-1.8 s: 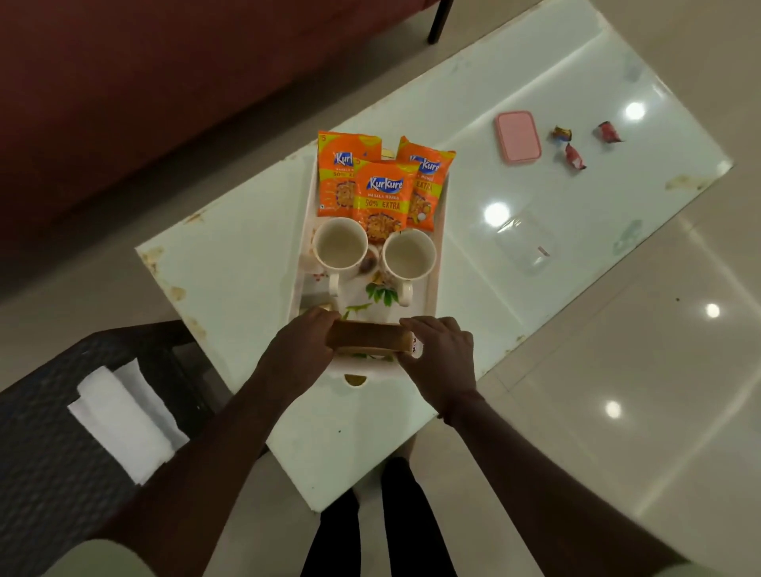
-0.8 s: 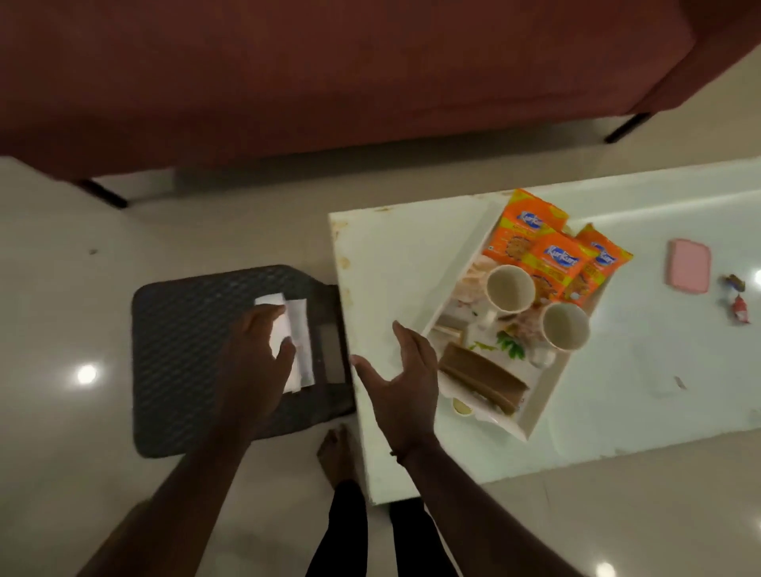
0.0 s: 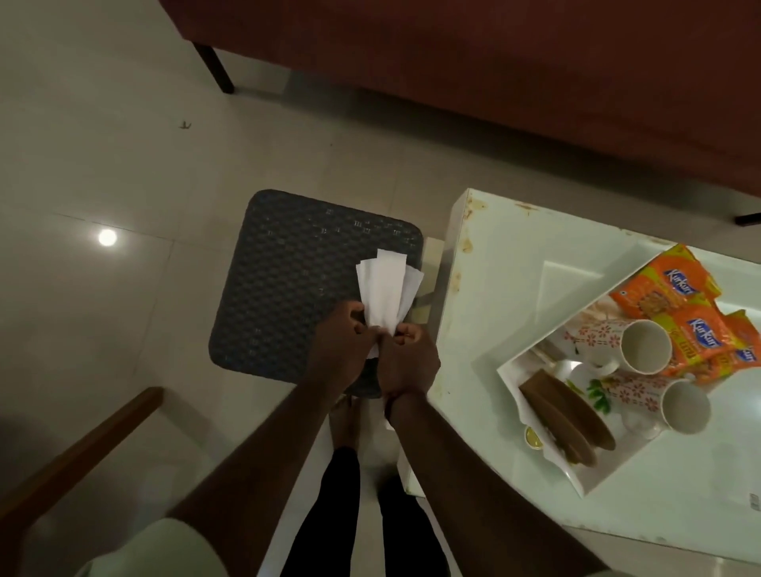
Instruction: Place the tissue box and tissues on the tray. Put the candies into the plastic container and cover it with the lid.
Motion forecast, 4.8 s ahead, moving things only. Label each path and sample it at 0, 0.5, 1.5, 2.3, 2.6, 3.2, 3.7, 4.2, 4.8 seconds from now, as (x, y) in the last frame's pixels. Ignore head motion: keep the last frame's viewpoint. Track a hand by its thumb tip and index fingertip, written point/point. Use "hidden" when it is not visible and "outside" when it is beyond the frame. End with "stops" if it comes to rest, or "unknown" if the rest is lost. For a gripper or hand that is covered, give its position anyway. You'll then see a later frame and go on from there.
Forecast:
white paper tissues: (386, 293) (461, 334) (577, 427) (640, 447) stops
white serving tray: (617, 376) (617, 376) (617, 376) (617, 376) (617, 376) (617, 376) (611, 375) (619, 370) (633, 350)
left hand: (381, 325)/(365, 312) (469, 328)/(442, 283) (544, 387)/(563, 396) (660, 475)/(669, 399) (710, 463)/(708, 390) (600, 451)/(542, 442) (570, 452)/(534, 434) (536, 430)/(514, 419) (533, 331)/(521, 327)
right hand: (384, 325)/(392, 327) (483, 379)/(490, 376) (610, 474)/(612, 454) (724, 529)/outside outside outside (723, 294)/(711, 302) (721, 322)/(713, 320) (737, 365)/(720, 356)

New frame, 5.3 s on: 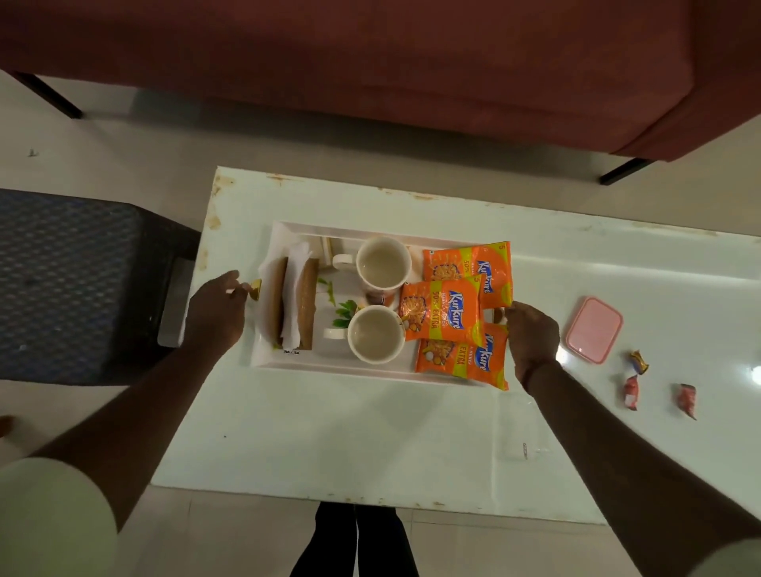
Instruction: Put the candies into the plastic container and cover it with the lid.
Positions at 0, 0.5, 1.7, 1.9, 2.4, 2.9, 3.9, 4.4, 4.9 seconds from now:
pink plastic lid: (593, 330) (593, 330) (593, 330) (593, 330) (593, 330) (593, 330) (593, 330) (583, 323) (650, 371)
clear plastic container: (521, 428) (521, 428) (521, 428) (521, 428) (521, 428) (530, 423) (558, 421) (550, 411) (545, 403)
red-wrapped candy: (631, 391) (631, 391) (631, 391) (631, 391) (631, 391) (620, 402) (563, 427) stops
left hand: (244, 286)/(241, 280) (322, 339)/(295, 276) (614, 440)/(570, 377) (611, 460)/(571, 391) (559, 485)/(551, 392) (568, 478)/(557, 390) (588, 471)/(576, 385) (573, 460)/(566, 377) (567, 448)/(561, 363)
right hand: (508, 306)/(500, 306) (442, 363)/(493, 312) (654, 424)/(695, 371) (668, 421)/(721, 382) (641, 406)/(672, 353) (635, 413)/(618, 394) (626, 400)/(634, 365) (569, 355)/(578, 307) (658, 375)/(653, 348)

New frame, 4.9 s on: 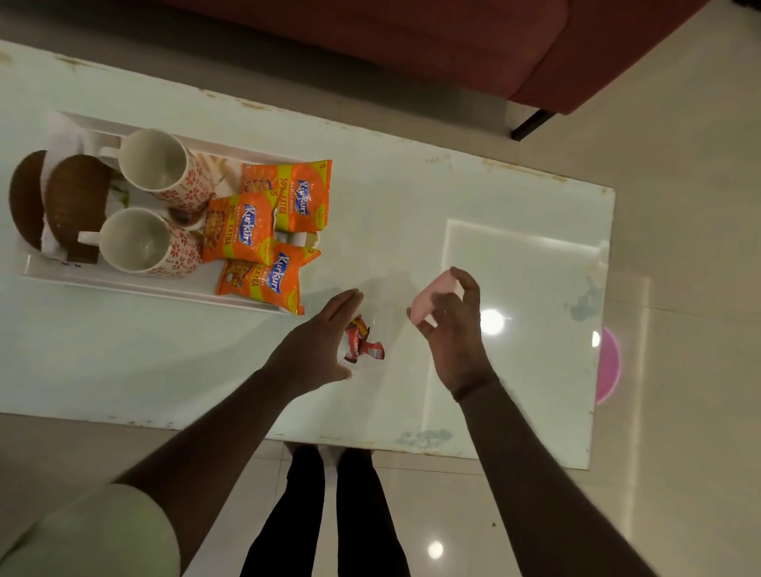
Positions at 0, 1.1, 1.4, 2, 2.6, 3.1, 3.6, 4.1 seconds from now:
pink plastic lid: (433, 296) (365, 331) (363, 333) (364, 334) (362, 331) (365, 330) (367, 325) (365, 276)
clear plastic container: (365, 335) (364, 338) (363, 338) (364, 337) (362, 336) (365, 333) (367, 329) (364, 281)
left hand: (358, 375)/(361, 289) (342, 322)/(336, 316) (340, 326)/(336, 324) (343, 330)/(333, 317) (343, 303)/(338, 304) (344, 312)/(346, 314) (346, 342)/(342, 345) (335, 295)/(340, 295)
right hand: (430, 298)/(441, 273) (388, 338)/(390, 336) (387, 335)/(385, 330) (380, 338)/(386, 333) (387, 316)/(381, 315) (385, 319)/(389, 315) (380, 350)/(382, 350) (376, 298)/(377, 301)

